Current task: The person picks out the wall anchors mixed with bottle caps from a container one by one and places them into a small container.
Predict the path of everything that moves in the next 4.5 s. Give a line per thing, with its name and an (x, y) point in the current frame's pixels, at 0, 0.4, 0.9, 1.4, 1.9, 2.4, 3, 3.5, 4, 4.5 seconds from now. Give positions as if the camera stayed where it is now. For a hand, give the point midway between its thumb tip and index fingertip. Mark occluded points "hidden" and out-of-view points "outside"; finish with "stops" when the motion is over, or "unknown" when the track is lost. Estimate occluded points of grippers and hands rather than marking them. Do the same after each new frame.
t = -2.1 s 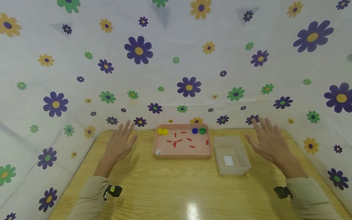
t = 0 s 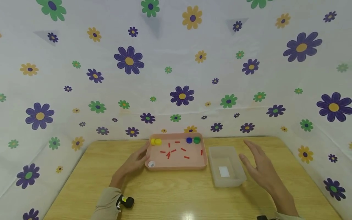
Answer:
pink plastic tray: (176, 152) (176, 156) (175, 165) (175, 169) stops
left hand: (151, 147) (151, 152) (148, 162) (146, 166) stops
right hand: (241, 146) (240, 146) (235, 150) (220, 157) (209, 165) (205, 167) (203, 165) (200, 165) stops

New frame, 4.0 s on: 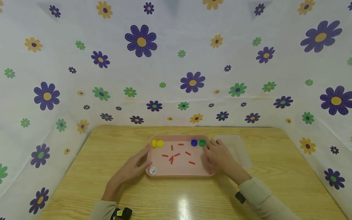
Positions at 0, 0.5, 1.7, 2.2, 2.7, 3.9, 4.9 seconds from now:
red wall anchor: hidden hidden (203, 152) (209, 147) (220, 144) (233, 144) hidden
right hand: (206, 151) (206, 151) (203, 151) (209, 148) (220, 145) (233, 144) (231, 146)

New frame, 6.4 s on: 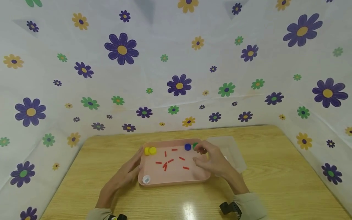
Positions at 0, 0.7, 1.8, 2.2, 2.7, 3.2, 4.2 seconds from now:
red wall anchor: (186, 168) hidden (186, 170) (186, 170) (185, 168) (201, 153) (224, 145)
right hand: (195, 154) (186, 165) (189, 169) (189, 170) (189, 168) (203, 155) (227, 146)

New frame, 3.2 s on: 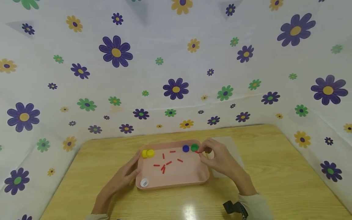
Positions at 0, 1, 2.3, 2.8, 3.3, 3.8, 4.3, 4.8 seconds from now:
red wall anchor: (197, 152) (222, 144) (223, 150) stops
right hand: (200, 154) (225, 145) (223, 143) (216, 144) (203, 147) (189, 151) (183, 155) (183, 159)

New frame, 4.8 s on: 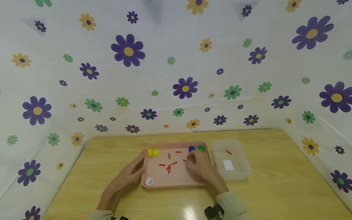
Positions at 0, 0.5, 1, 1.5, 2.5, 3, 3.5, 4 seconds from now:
red wall anchor: (185, 161) (185, 162) (186, 163) (191, 152) (223, 141) (226, 146) hidden hidden
right hand: (188, 159) (188, 162) (189, 162) (195, 153) (225, 143) (230, 143) (227, 143) (211, 146)

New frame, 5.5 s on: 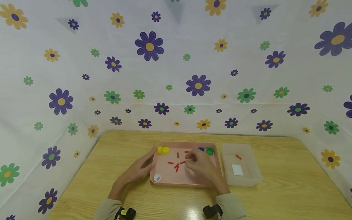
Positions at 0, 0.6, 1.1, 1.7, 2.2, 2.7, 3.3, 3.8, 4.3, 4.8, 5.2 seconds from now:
red wall anchor: (183, 163) (183, 163) (183, 163) (184, 165) (191, 161) (204, 157) (228, 149) (240, 150) (237, 166) (237, 166) hidden
right hand: (187, 159) (185, 162) (185, 163) (187, 164) (195, 161) (207, 158) (232, 152) (242, 153) (244, 156) (236, 155) (221, 157)

